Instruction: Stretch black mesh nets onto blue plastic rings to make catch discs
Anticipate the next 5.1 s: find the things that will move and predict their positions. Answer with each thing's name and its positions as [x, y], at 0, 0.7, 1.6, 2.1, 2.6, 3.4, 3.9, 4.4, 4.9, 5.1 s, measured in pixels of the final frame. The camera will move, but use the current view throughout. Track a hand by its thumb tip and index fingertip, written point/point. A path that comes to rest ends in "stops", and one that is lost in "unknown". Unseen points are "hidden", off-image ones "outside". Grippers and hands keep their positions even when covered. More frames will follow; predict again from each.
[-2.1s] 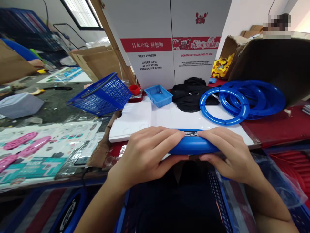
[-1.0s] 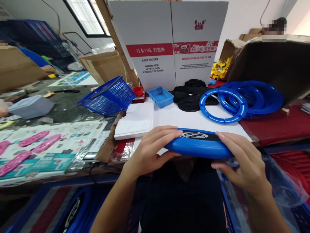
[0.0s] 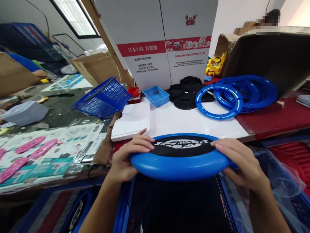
blue catch disc with black mesh: [180, 155] [177, 128] [181, 122] [192, 131] [191, 130] [193, 129] [189, 132] [176, 126] [183, 132] [185, 133]
left hand: [152, 159]/[154, 149] [150, 136]/[145, 124] [174, 132]/[174, 115] [190, 144]/[192, 127] [187, 143]/[192, 125] [187, 139]/[193, 125] [184, 143]/[193, 131] [144, 132]/[147, 117] [171, 144]/[178, 125] [172, 146]/[181, 127]
right hand: [214, 164]/[211, 144] [208, 138]/[216, 115] [202, 124]/[199, 108] [199, 140]/[196, 124] [202, 139]/[201, 123] [197, 138]/[199, 123] [195, 141]/[193, 130] [202, 135]/[205, 117] [198, 138]/[199, 120] [197, 143]/[198, 124]

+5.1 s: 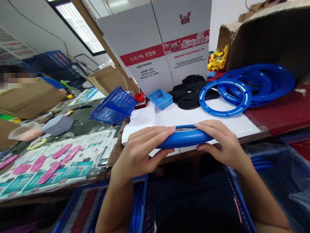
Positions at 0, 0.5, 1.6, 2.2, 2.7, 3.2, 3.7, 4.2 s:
blue catch disc with black mesh: [183, 137] [181, 137] [185, 135] [184, 137] [146, 179] [118, 200] [138, 194] [130, 200]
left hand: [171, 149]/[177, 131] [170, 147]/[175, 132] [168, 150]/[169, 133] [168, 154]/[169, 137] unknown
right hand: [197, 145]/[195, 126] [196, 143]/[193, 129] [202, 143]/[205, 122] [207, 145]/[209, 123] [195, 164]/[190, 143] [163, 189]/[152, 167] [162, 188]/[155, 174] [160, 188]/[155, 176]

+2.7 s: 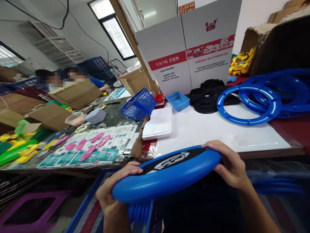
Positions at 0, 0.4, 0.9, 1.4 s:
blue catch disc with black mesh: [167, 172] [143, 185] [156, 184] [148, 188]
right hand: [213, 167]/[210, 145] [180, 184]/[172, 162] [177, 184]/[172, 169] [174, 184]/[170, 171]

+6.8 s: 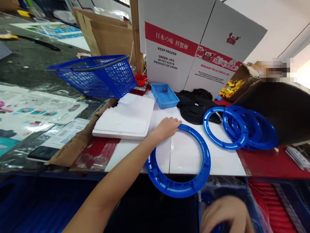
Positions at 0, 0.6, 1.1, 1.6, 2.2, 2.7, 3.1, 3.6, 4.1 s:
blue plastic ring: [178, 160] [176, 154] [177, 155] [178, 156] [179, 152] [184, 151] stops
black mesh net with white logo: hidden [196, 110] [195, 111] [195, 110] [201, 121] [190, 145] [181, 145] [183, 151] [187, 148]
left hand: [177, 128]/[179, 125] [173, 125]/[176, 121] [175, 126]/[178, 122] [176, 126]/[180, 120] [175, 124]/[177, 117] [189, 127]/[187, 114] [181, 142]/[185, 143] [186, 147]/[179, 138] [187, 156]/[187, 153]
right hand: outside/[214, 219] [197, 114]/[195, 114] [198, 113]/[196, 112] [199, 112]/[197, 112] [206, 110]/[206, 113] [193, 120]/[192, 120] [193, 131]/[189, 127] [189, 152]/[192, 148] [196, 131]/[191, 130]

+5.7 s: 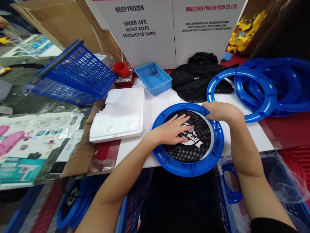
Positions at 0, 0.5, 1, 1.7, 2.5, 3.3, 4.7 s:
blue plastic ring: [187, 139] [180, 136] [188, 140] [186, 141] [187, 142] [187, 142] [185, 145]
left hand: [187, 141]/[194, 128] [188, 138]/[191, 122] [192, 141]/[194, 125] [192, 135]/[193, 125] [187, 113]/[187, 112] [186, 110]/[191, 111] [180, 162]/[185, 159]
right hand: [206, 116]/[201, 110] [199, 114]/[193, 107] [194, 110]/[187, 106] [196, 120]/[191, 115] [194, 111]/[192, 109] [194, 108]/[192, 106] [196, 158]/[188, 155]

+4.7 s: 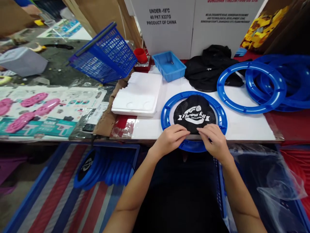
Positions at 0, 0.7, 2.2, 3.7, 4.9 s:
blue plastic ring: [194, 121] [194, 121] [195, 121] [196, 127] [196, 129]
black mesh net with white logo: [194, 115] [193, 117] [195, 117] [196, 125] [195, 123]
left hand: [187, 135]/[192, 134] [188, 138]/[190, 139] [187, 125]/[185, 118] [193, 103]/[191, 100] [190, 100]/[191, 100]
right hand: [202, 134]/[195, 130] [195, 140]/[189, 134] [197, 144]/[194, 144] [196, 104]/[197, 105] [197, 100]/[193, 101]

